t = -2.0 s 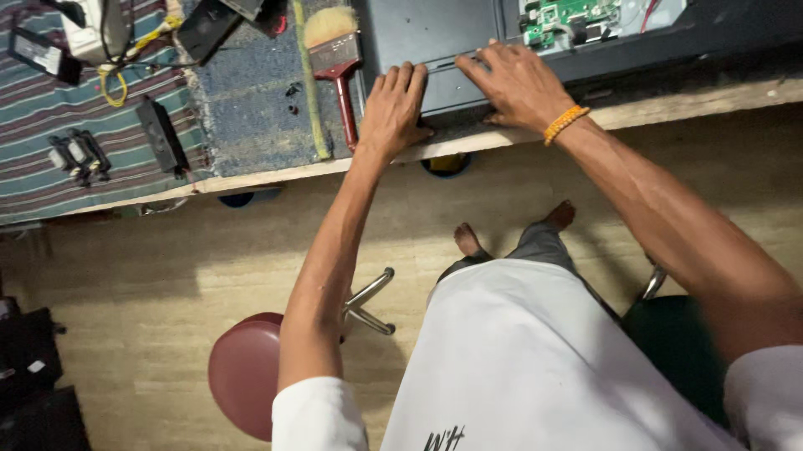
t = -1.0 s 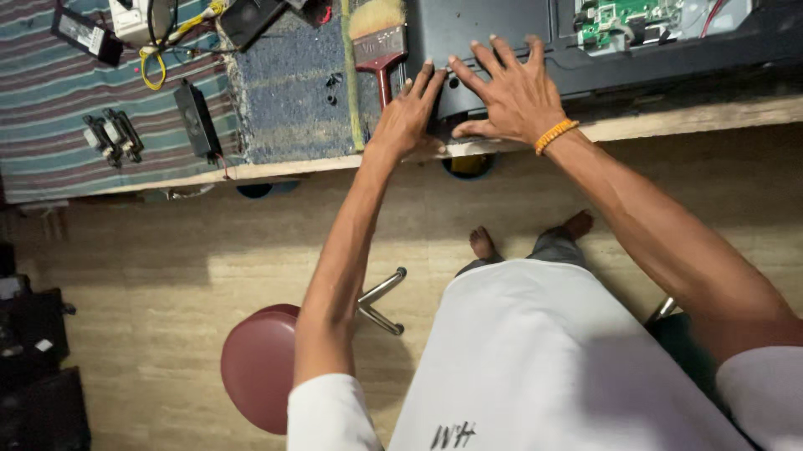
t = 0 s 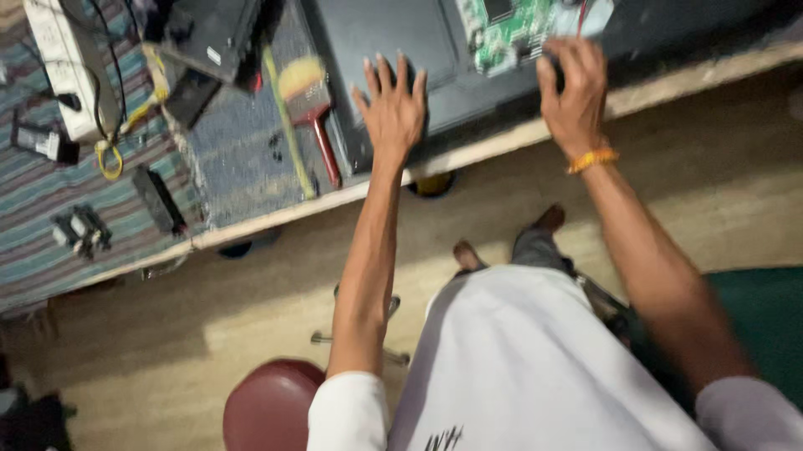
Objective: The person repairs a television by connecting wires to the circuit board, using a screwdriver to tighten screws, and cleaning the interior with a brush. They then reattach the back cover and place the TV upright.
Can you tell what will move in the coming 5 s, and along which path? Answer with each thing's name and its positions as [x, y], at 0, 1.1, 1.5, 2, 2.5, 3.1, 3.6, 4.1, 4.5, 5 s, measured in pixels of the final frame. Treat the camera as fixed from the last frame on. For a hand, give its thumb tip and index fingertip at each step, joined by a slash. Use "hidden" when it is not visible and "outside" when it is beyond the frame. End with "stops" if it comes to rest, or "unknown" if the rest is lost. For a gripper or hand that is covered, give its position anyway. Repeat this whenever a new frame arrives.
red and black wire with connector: [582, 18] [581, 1] outside outside [570, 7] outside outside outside outside outside
left hand: [420, 74]/[396, 53] [400, 76]/[374, 74] [397, 75]/[374, 75] [399, 75]/[376, 76] [395, 86]/[371, 84] [397, 84]/[380, 74] [444, 40]/[439, 25] [490, 46]/[485, 34] [519, 64]/[522, 50] [516, 72]/[523, 52]
right hand: [545, 63]/[549, 48] outside outside outside outside [535, 46]/[534, 32] [536, 53]/[540, 47] [561, 32]/[558, 26] [552, 41]/[550, 31] [546, 41]/[547, 32]

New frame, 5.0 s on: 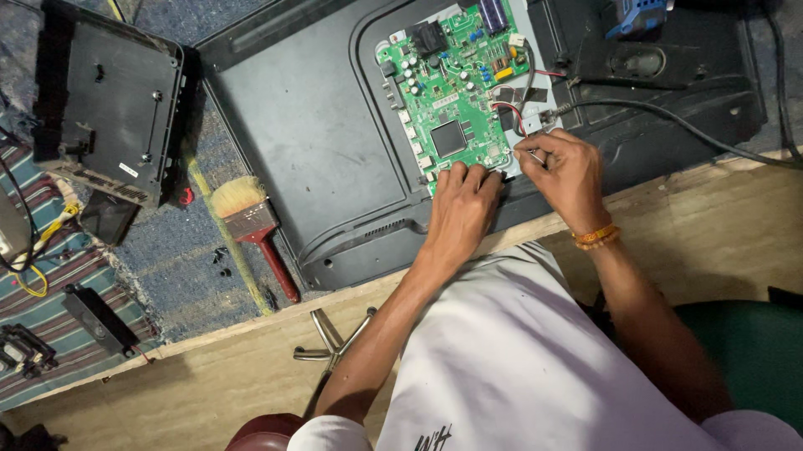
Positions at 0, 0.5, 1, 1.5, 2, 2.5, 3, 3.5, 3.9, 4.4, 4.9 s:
left hand: [492, 196]/[498, 177] [490, 197]/[498, 177] [490, 195]/[496, 178] [491, 195]/[496, 176] [488, 184]/[499, 159] [497, 186]/[502, 165] [491, 202]/[496, 182] [486, 207]/[492, 184] [490, 201]/[495, 178] [485, 198]/[494, 168] [492, 195]/[494, 161]
right hand: [520, 154]/[521, 145] [517, 156]/[519, 147] [521, 159]/[519, 151] [515, 160]/[513, 151] [515, 162]/[513, 155] [516, 164]/[512, 154] [517, 166]/[513, 157] [518, 165]/[514, 158] [515, 167]/[513, 161] [512, 174]/[510, 163] [510, 173]/[509, 162]

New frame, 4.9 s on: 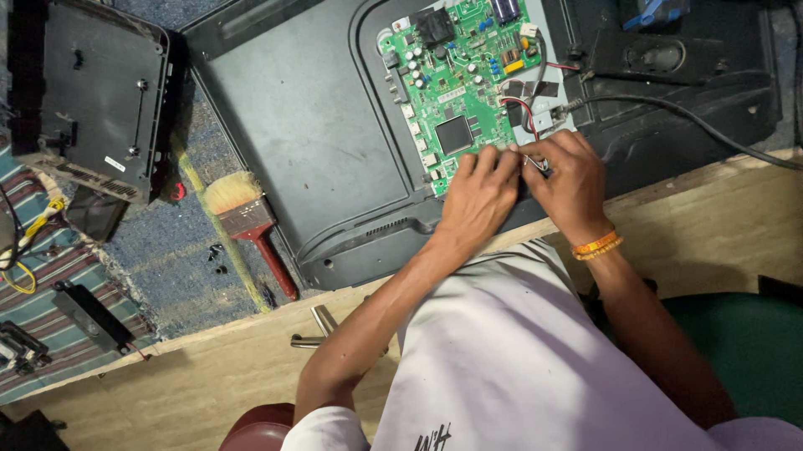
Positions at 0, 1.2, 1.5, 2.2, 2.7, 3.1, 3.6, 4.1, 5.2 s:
left hand: [506, 184]/[509, 149] [489, 198]/[495, 168] [493, 197]/[499, 166] [518, 162]/[517, 152] [518, 159]/[517, 153] [509, 155]/[512, 158] [508, 172]/[507, 163] [507, 167]/[508, 157] [465, 186]/[466, 166]

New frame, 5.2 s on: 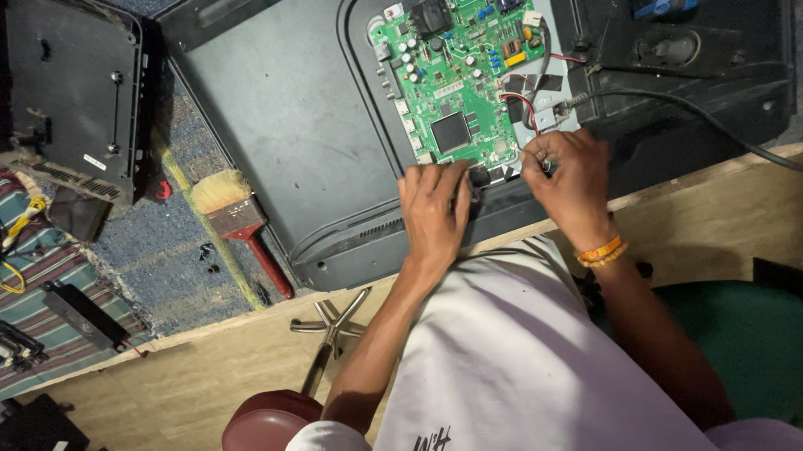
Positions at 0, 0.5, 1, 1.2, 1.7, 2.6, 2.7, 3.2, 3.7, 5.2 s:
left hand: [465, 180]/[466, 160] [474, 187]/[477, 163] [493, 187]/[497, 154] [496, 186]/[504, 151] [497, 184]/[505, 144] [504, 178]/[505, 160] [500, 179]/[502, 160] [476, 177]/[488, 145] [482, 180]/[496, 151] [499, 185]/[503, 158]

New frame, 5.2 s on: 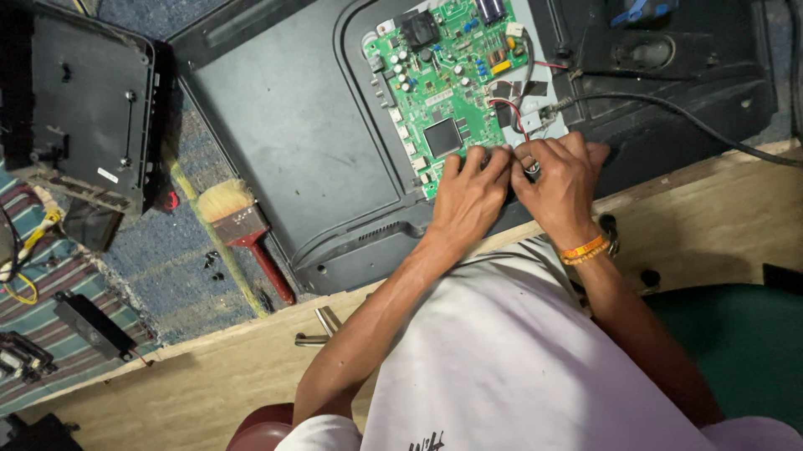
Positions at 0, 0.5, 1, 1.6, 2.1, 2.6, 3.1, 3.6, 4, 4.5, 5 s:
left hand: [498, 187]/[501, 161] [490, 177]/[499, 147] [481, 182]/[493, 151] [491, 183]/[501, 146] [507, 181]/[511, 154] [491, 167]/[501, 140] [498, 175]/[513, 145] [519, 157]/[525, 143] [511, 159]/[508, 133] [472, 182]/[471, 167] [480, 179]/[475, 164]
right hand: [514, 163]/[518, 156] [513, 159]/[516, 154] [518, 156]/[519, 158] [513, 156]/[518, 157] [523, 167]/[518, 152] [532, 153]/[524, 137] [543, 145]/[537, 133] [549, 143]/[542, 131] [533, 148]/[533, 137] [511, 161]/[509, 153] [511, 161]/[511, 151]

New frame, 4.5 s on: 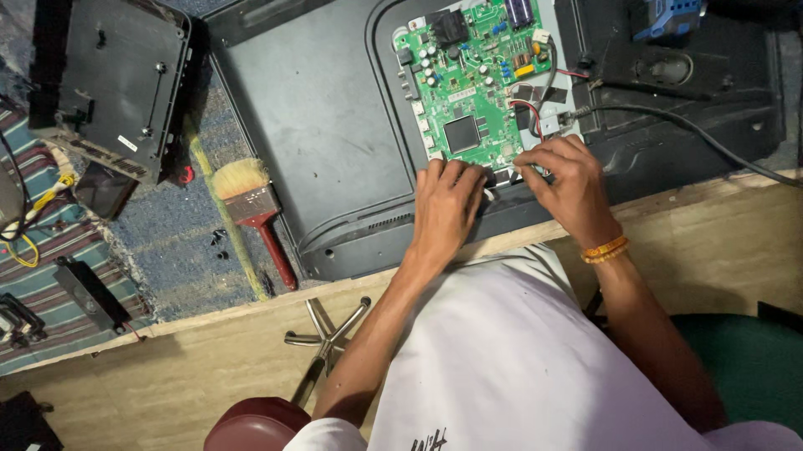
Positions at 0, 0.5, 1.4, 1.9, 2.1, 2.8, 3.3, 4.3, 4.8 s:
black rectangular speaker: [662, 69] [662, 69] [662, 69] [662, 69] [662, 69] [662, 69] [656, 70] [633, 5] hidden
left hand: [481, 184]/[482, 170] [489, 182]/[486, 167] [489, 195]/[496, 168] [495, 196]/[499, 161] [501, 196]/[502, 167] [501, 193]/[504, 170] [392, 184]/[388, 167] [385, 186]/[376, 172] [361, 239]/[340, 232]
right hand: [521, 168]/[520, 159] [521, 167]/[522, 158] [516, 168]/[515, 159] [516, 168]/[514, 159] [518, 168]/[514, 157] [572, 149]/[569, 138] [638, 95]/[672, 53] [593, 28]/outside unknown

